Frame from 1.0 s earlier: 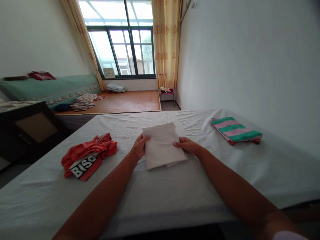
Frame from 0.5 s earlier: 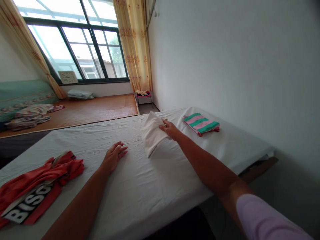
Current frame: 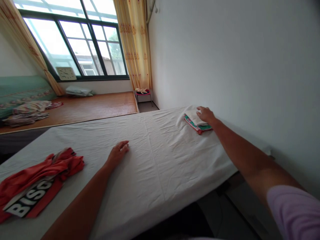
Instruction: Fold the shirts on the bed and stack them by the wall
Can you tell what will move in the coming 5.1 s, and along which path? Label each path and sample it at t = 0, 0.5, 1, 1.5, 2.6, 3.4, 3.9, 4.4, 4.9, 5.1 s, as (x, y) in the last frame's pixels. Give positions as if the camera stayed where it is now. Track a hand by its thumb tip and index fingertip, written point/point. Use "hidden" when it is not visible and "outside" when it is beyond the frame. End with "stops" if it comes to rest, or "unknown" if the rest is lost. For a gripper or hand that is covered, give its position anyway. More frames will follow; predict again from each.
red BISON T-shirt: (39, 183) (39, 183) (59, 172) hidden (138, 145) (137, 151) (141, 147) (129, 146) (135, 156) (136, 154)
left hand: (128, 146)/(129, 143) (123, 160)/(128, 155) (71, 150)/(67, 152) unknown
right hand: (192, 116)/(192, 113) (148, 151)/(144, 147) (152, 147)/(148, 145) (169, 126)/(166, 128) (170, 124)/(169, 123) (161, 137)/(158, 136) (166, 126)/(162, 123) (162, 129)/(161, 131) (160, 141)/(158, 135) (163, 141)/(160, 141)

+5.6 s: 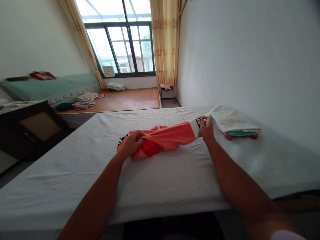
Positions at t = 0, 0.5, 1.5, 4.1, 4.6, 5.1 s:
red BISON T-shirt: (160, 140) (160, 139) (165, 138) (154, 105) (157, 136) (158, 139)
left hand: (143, 140)/(144, 137) (141, 138)/(141, 139) (144, 140)/(141, 145) (108, 85)/(117, 86) (118, 149)/(121, 147) (124, 164)/(128, 150)
right hand: (202, 119)/(202, 118) (187, 130)/(186, 125) (202, 120)/(202, 122) (204, 84)/(205, 84) (196, 127)/(197, 125) (194, 141)/(195, 129)

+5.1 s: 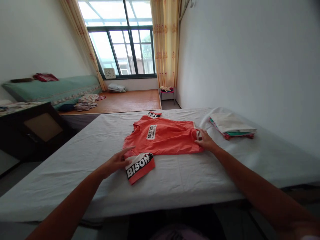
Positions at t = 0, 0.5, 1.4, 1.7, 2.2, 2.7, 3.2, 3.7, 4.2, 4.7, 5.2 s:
red BISON T-shirt: (161, 139) (160, 140) (163, 134) (164, 133) (164, 132) (164, 138) stops
left hand: (132, 161)/(134, 149) (125, 163)/(130, 156) (130, 130)/(131, 129) (128, 124)/(128, 124) (132, 133)/(132, 134) (125, 148)/(126, 144) (144, 144)/(146, 139) (144, 147)/(148, 142) (143, 146)/(148, 142) (128, 139)/(133, 139) (142, 144)/(146, 141)
right hand: (195, 140)/(195, 130) (200, 155)/(197, 148) (201, 137)/(202, 139) (199, 132)/(200, 130) (198, 133)/(197, 125) (200, 144)/(198, 142) (189, 141)/(188, 138) (148, 133)/(154, 131) (148, 132)/(148, 130) (146, 132)/(146, 128) (161, 137)/(155, 138)

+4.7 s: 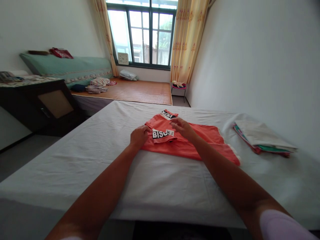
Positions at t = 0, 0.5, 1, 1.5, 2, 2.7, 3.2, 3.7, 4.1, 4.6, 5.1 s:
left hand: (146, 132)/(150, 133) (160, 141)/(164, 137) (160, 140)/(161, 134) (159, 139)/(160, 133) (159, 127)/(158, 129) (166, 112)/(165, 112) (163, 108)/(162, 107) (155, 136)/(156, 135) (148, 122)/(149, 121) (148, 121)/(150, 119) (151, 139)/(153, 139)
right hand: (169, 128)/(168, 124) (181, 136)/(174, 136) (170, 145)/(167, 136) (205, 132)/(205, 128) (213, 129)/(213, 127) (213, 128)/(211, 126) (222, 126)/(220, 125) (227, 142)/(221, 142) (210, 138)/(205, 136) (200, 140)/(196, 135) (201, 140)/(197, 135)

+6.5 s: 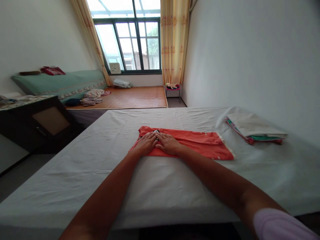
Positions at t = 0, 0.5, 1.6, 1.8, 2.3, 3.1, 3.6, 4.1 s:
red BISON T-shirt: (182, 143) (177, 143) (170, 142) (170, 142) (168, 142) (151, 141) stops
left hand: (157, 141)/(160, 135) (156, 140)/(157, 133) (155, 140)/(157, 134) (155, 140)/(156, 134) (146, 134)/(151, 130) (143, 133)/(142, 125) (147, 138)/(149, 132) (149, 140)/(151, 133)
right hand: (156, 144)/(155, 134) (191, 138)/(189, 134) (180, 135)/(179, 126) (187, 130)/(187, 129) (191, 140)/(194, 140) (157, 128)/(155, 126) (155, 144)/(152, 140) (159, 134)/(162, 132)

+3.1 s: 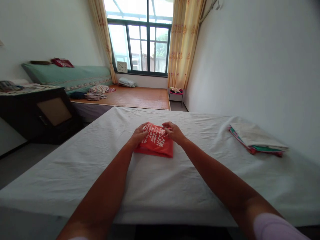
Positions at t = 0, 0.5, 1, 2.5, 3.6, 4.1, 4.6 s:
folded white shirt: (257, 136) (257, 136) (257, 136) (257, 136) (257, 136) (257, 136) (270, 147)
red BISON T-shirt: (156, 140) (157, 141) (157, 140) (256, 133) (254, 134) (254, 134) (249, 133)
left hand: (150, 131)/(149, 124) (153, 137)/(155, 132) (154, 139)/(156, 133) (150, 135)/(149, 134) (150, 137)/(151, 135) stops
right hand: (164, 129)/(162, 126) (161, 144)/(157, 139) (166, 134)/(168, 133) (277, 137)/(279, 134) (277, 140)/(281, 141) (270, 138)/(275, 142) (264, 138)/(268, 136)

